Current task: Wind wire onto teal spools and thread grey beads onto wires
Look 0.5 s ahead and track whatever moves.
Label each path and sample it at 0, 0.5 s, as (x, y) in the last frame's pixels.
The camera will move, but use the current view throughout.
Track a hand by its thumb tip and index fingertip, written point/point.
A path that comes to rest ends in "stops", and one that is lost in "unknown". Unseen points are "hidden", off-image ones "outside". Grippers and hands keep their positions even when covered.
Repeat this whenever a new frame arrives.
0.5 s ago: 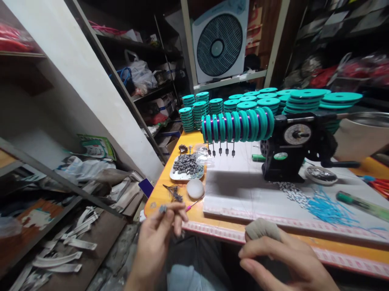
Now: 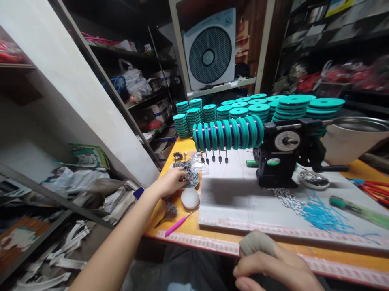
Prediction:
left hand: (192, 181)/(191, 179) (186, 178)/(182, 180)

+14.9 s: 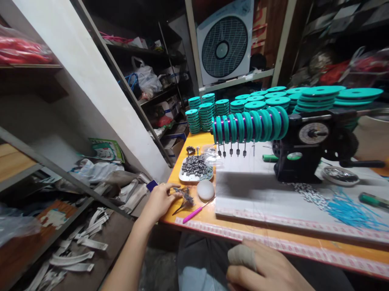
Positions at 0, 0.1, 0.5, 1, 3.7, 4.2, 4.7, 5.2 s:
bundle of dark beads on wire stems: (182, 192) (181, 192) (185, 218) (232, 254) hidden (236, 282) (226, 273) (158, 228)
thin wire: hidden hidden hidden hidden (248, 265) (251, 261) (255, 265) (257, 252)
left hand: (180, 192)/(182, 191) (180, 193)/(181, 192) (193, 214)/(188, 223) (221, 252)/(226, 255) unknown

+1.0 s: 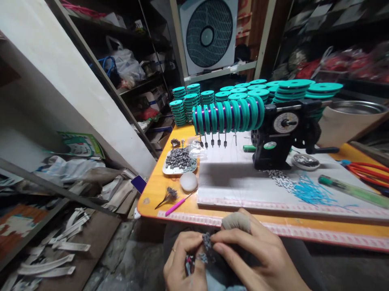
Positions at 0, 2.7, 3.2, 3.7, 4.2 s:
bundle of dark beads on wire stems: (207, 246) hidden (208, 273) (200, 265) (131, 228)
thin wire: hidden (223, 253) (226, 249) (229, 252) (232, 240)
right hand: (223, 243)/(214, 246) (238, 249)/(229, 261) (239, 249)/(229, 249) (238, 250)/(224, 233) (244, 244)/(238, 258)

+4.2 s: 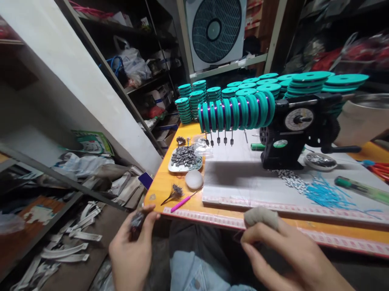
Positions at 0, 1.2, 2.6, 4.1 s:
small bunch of grey tube beads: hidden hidden (195, 232) (166, 231)
bundle of dark beads on wire stems: (137, 221) hidden (166, 188) (166, 188)
thin wire: (236, 238) hidden (227, 241) (209, 243)
left hand: (161, 207)/(158, 207) (188, 170)/(186, 168) (227, 240)/(218, 236) (182, 215)/(185, 224)
right hand: (249, 243)/(242, 256) (238, 239)/(230, 247) (237, 243)/(225, 243) (222, 253)/(214, 257)

